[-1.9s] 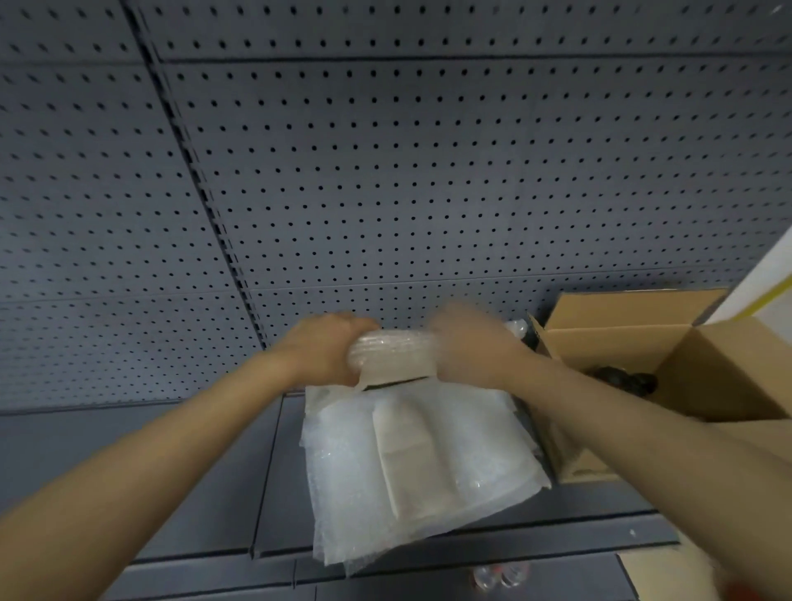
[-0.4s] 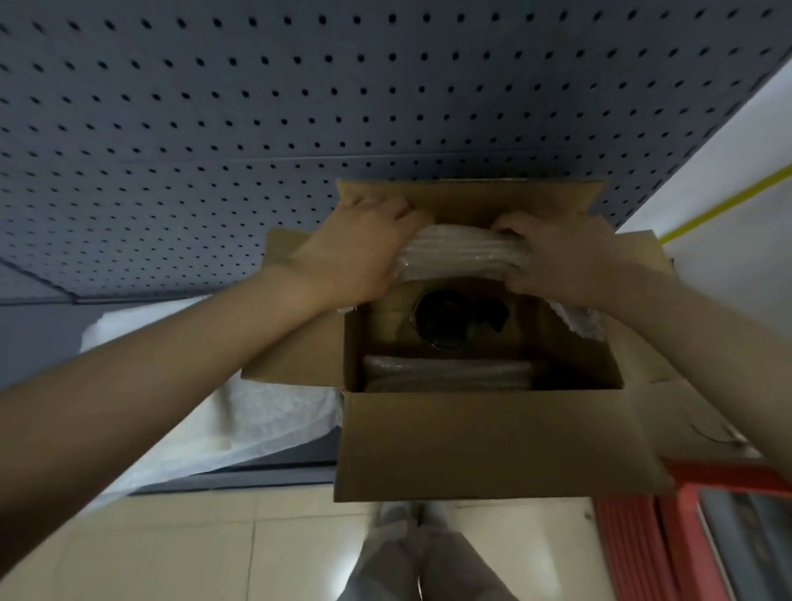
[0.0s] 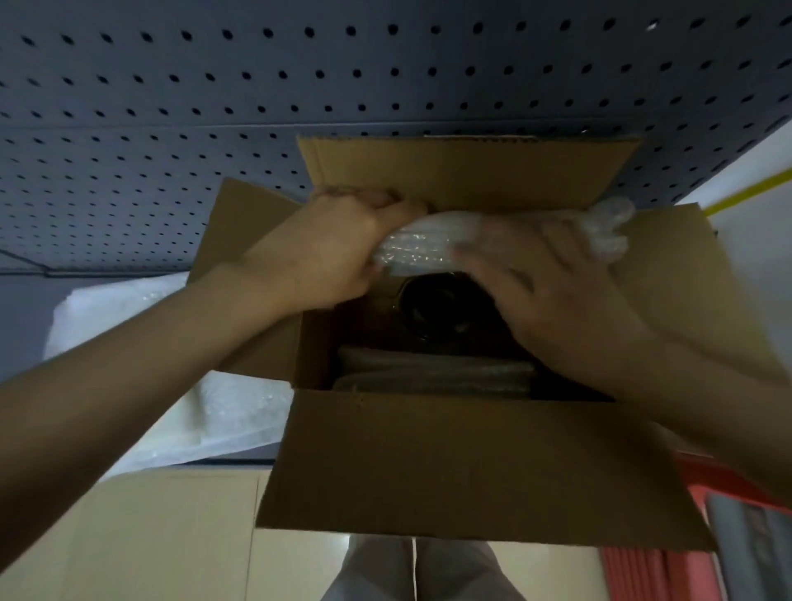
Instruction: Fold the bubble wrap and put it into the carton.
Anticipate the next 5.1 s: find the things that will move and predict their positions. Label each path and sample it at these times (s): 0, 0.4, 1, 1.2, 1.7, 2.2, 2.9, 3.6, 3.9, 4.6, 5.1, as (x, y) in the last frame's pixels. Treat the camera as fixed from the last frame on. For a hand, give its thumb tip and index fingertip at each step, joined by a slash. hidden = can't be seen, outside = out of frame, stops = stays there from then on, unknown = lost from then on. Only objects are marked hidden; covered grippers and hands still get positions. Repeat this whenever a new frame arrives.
long folded bubble wrap pad: (452, 242) (491, 268) (500, 268) (502, 276) (451, 278) (443, 278) (439, 286) (437, 290) (440, 291) (423, 298) (334, 336)
black-lidded pot with handle: (439, 307) (427, 336) (433, 340) stops
left hand: (385, 264)/(427, 206) (396, 302)/(446, 217) (411, 286)/(469, 233) (416, 285)/(473, 242) (401, 302)/(437, 235) (390, 287)/(418, 240) (391, 280)/(407, 262) (387, 282)/(408, 271) (389, 286)/(409, 272) (317, 272)/(347, 246) (33, 313)/(59, 273)
right hand: (499, 271)/(468, 233) (438, 346)/(432, 303) (439, 359)/(443, 330) (457, 390)/(436, 311) (523, 314)/(478, 262) (487, 296)/(464, 264) (481, 299)/(463, 262) (476, 292)/(462, 296) (476, 304)/(459, 276) (481, 307)/(474, 269) (224, 305)/(245, 271)

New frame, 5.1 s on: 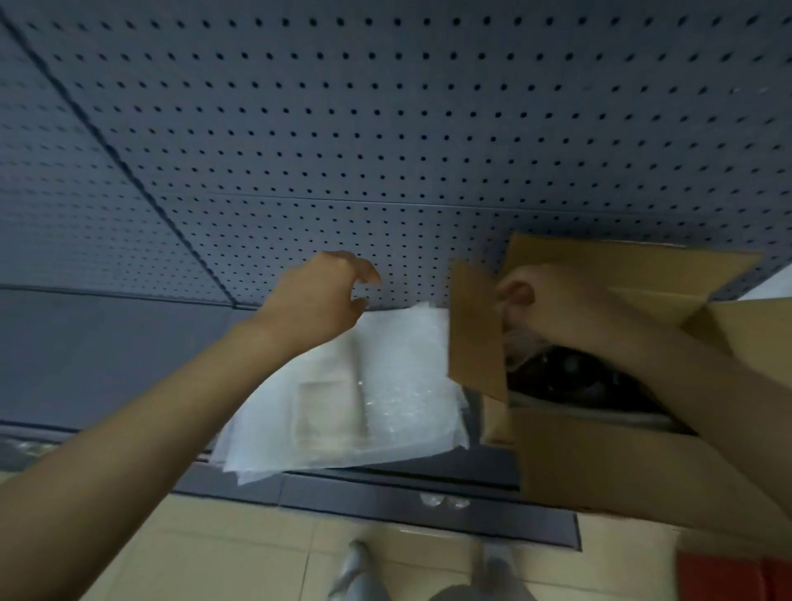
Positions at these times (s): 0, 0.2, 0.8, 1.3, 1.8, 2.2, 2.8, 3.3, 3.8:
small folded cream-white wrap: (329, 399) (329, 399) (329, 399) (321, 385) (291, 325) (272, 307) (448, 303) (595, 356) (533, 374)
left hand: (366, 300)/(378, 279) (268, 318)/(288, 299) (266, 390)/(282, 370) (285, 400)/(292, 367) (244, 354)/(259, 309) (230, 332)/(235, 302) (394, 297)/(404, 265) (505, 285)/(503, 286) (496, 322)/(491, 309)
right hand: (489, 304)/(490, 289) (387, 295)/(390, 287) (340, 379)/(346, 372) (330, 395)/(343, 366) (305, 347)/(306, 294) (290, 327)/(291, 290) (466, 317)/(482, 286) (626, 345)/(630, 337) (547, 347)/(546, 358)

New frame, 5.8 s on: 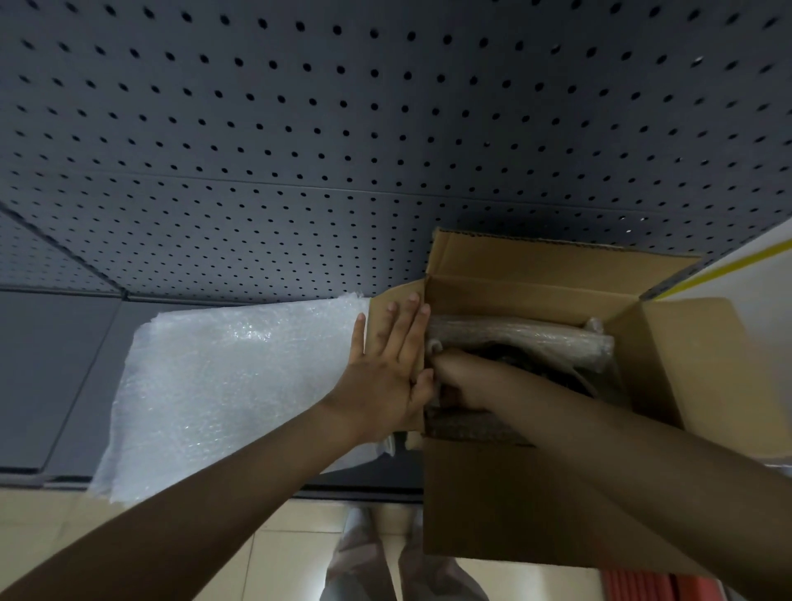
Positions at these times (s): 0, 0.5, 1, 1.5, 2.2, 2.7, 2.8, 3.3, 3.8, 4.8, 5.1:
long folded bubble wrap pad: (520, 338) (511, 335) (503, 331) (507, 341) stops
clear bubble wrap sheets: hidden hidden hidden hidden hidden hidden hidden (249, 394) (249, 394) (249, 394) (215, 393)
black-lidded pot with handle: (510, 359) (510, 359) (510, 359) (499, 374) (477, 371) (487, 373) (492, 374) (487, 375) stops
left hand: (430, 368)/(418, 304) (432, 370)/(416, 305) (431, 372)/(420, 308) (435, 374)/(421, 307) (449, 373)/(439, 309) (448, 375)/(427, 304) (456, 376)/(426, 305) (185, 349)/(191, 312) (166, 414)/(178, 378) (147, 479)/(162, 408) (149, 483)/(162, 410)
right hand: (420, 359)/(406, 371) (568, 358)/(561, 325) (567, 352)/(558, 353) (530, 390)/(537, 358) (524, 401)/(489, 350) (539, 411)/(512, 372) (546, 398)/(521, 360) (271, 332)/(254, 318) (251, 417)/(266, 380) (304, 386)/(337, 353) (304, 406)/(328, 389)

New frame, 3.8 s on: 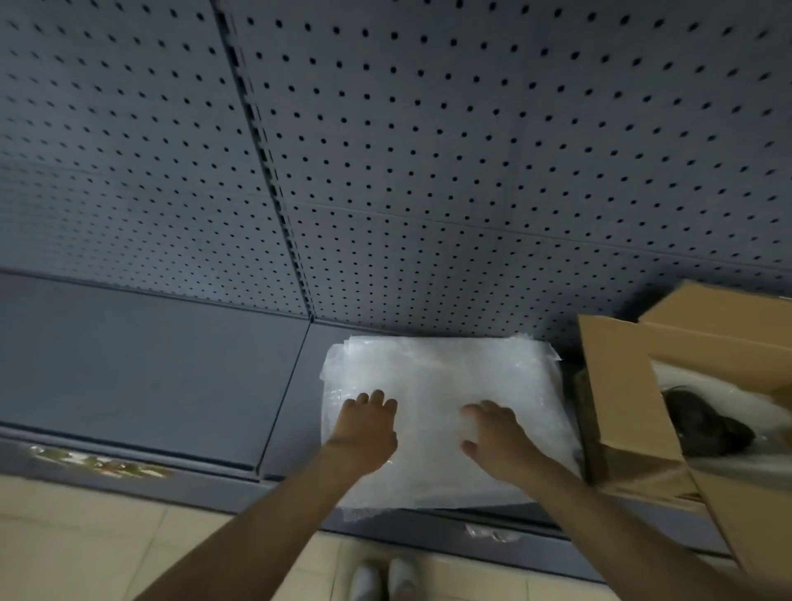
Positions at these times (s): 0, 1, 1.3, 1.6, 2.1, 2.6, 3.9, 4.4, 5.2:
clear bubble wrap sheets: (439, 415) (439, 415) (407, 414) (405, 413) (388, 379) (323, 387) (392, 325) (441, 253) (390, 407)
left hand: (392, 426)/(391, 395) (344, 490)/(354, 423) (345, 494)/(352, 425) (351, 475)/(351, 415) (360, 361)/(387, 371) (313, 368)/(317, 368) (404, 279)/(420, 287) (405, 191)/(442, 180) (308, 406)/(311, 398)
right hand: (460, 438)/(462, 406) (491, 416)/(519, 389) (502, 434)/(520, 420) (515, 436)/(523, 434) (374, 434)/(382, 411) (393, 451)/(396, 440) (443, 391)/(432, 382) (512, 360)/(491, 352) (476, 410)/(481, 402)

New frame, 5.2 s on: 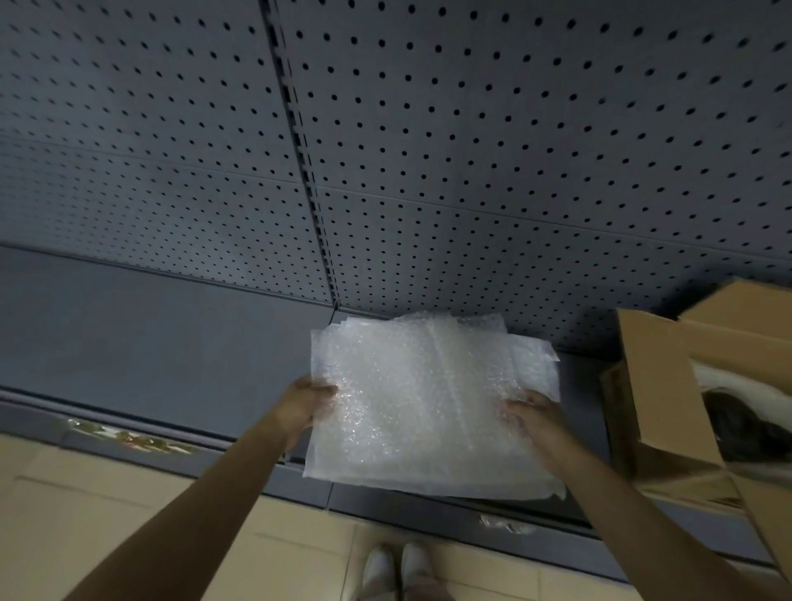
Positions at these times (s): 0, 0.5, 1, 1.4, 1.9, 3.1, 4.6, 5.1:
clear bubble wrap sheets: (415, 397) (419, 387) (465, 305) (521, 250) (517, 183) (546, 211) (511, 302) (599, 255)
left hand: (334, 392)/(337, 385) (305, 387)/(309, 372) (408, 363)/(406, 355) (439, 329)/(439, 317) (464, 318)/(479, 308) (442, 324)/(408, 306) (449, 294)/(458, 294) (472, 344)/(469, 356)
right hand: (502, 403)/(506, 395) (515, 375)/(511, 352) (591, 275)/(571, 249) (700, 204)/(634, 168) (709, 94)/(622, 71) (652, 164)/(643, 122) (592, 256)/(534, 267) (677, 177)/(646, 198)

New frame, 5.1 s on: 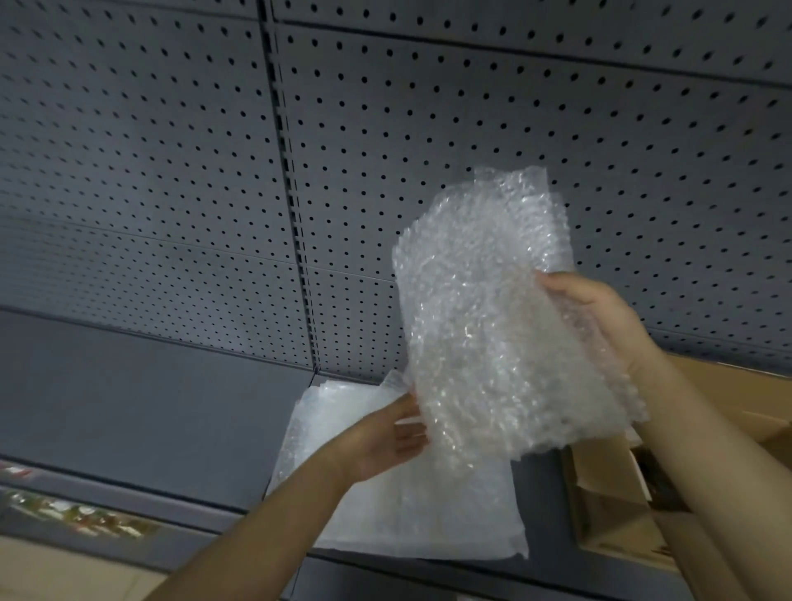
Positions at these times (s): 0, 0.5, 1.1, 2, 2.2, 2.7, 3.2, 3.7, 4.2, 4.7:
clear bubble wrap sheets: (501, 322) (531, 299) (476, 380) (434, 379) (423, 391) (406, 361) (406, 401) (434, 413) (449, 412) (479, 401)
left hand: (432, 396)/(433, 411) (434, 389)/(448, 387) (383, 381)/(386, 374) (378, 380)/(390, 383) (386, 388)/(386, 375) (408, 369)/(398, 360) (390, 396)/(405, 374) (382, 417)/(400, 398) (439, 404)/(422, 400) (463, 401)/(455, 354)
right hand: (540, 275)/(523, 287) (574, 270)/(577, 289) (478, 360)/(489, 366) (466, 367)/(449, 377) (463, 378)/(458, 375) (385, 395)/(387, 371) (427, 394)/(428, 384) (464, 411)/(446, 384) (453, 422)/(480, 405) (497, 412)/(514, 379)

